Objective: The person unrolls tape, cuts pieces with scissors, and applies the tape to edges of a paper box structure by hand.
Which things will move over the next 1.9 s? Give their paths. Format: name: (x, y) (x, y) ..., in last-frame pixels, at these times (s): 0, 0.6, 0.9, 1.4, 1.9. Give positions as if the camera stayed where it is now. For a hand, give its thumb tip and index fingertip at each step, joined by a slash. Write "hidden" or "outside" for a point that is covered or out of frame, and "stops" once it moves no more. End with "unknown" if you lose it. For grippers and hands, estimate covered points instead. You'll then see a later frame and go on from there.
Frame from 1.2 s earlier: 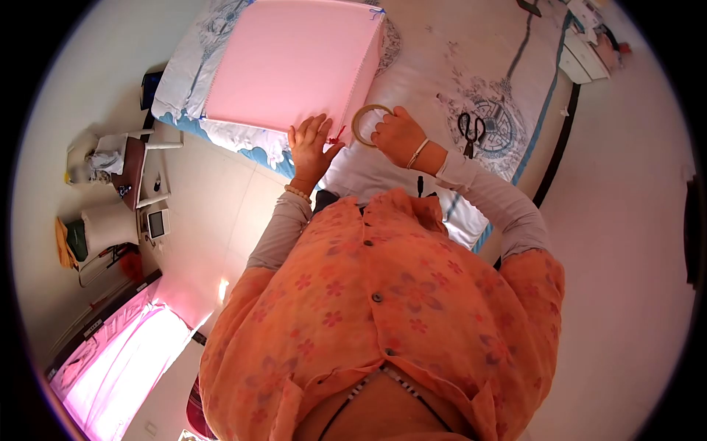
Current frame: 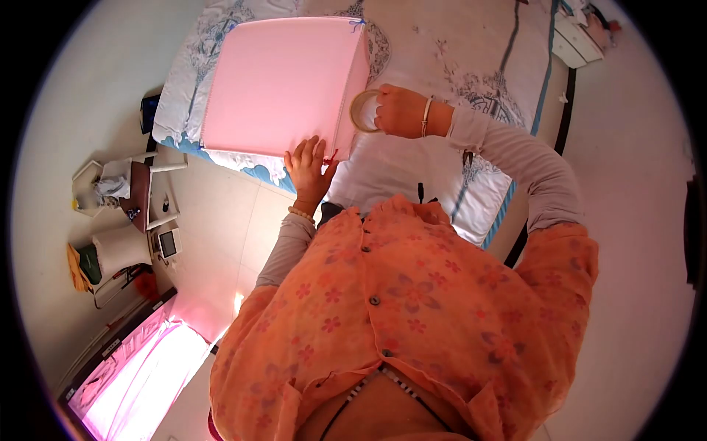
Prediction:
roll of clear tape: (370, 111) (388, 84) (392, 86) (378, 73) (374, 72)
right hand: (388, 129)/(391, 122) (409, 100)/(412, 91) (414, 93)/(413, 88) (402, 87)/(398, 77) (400, 87)/(403, 81)

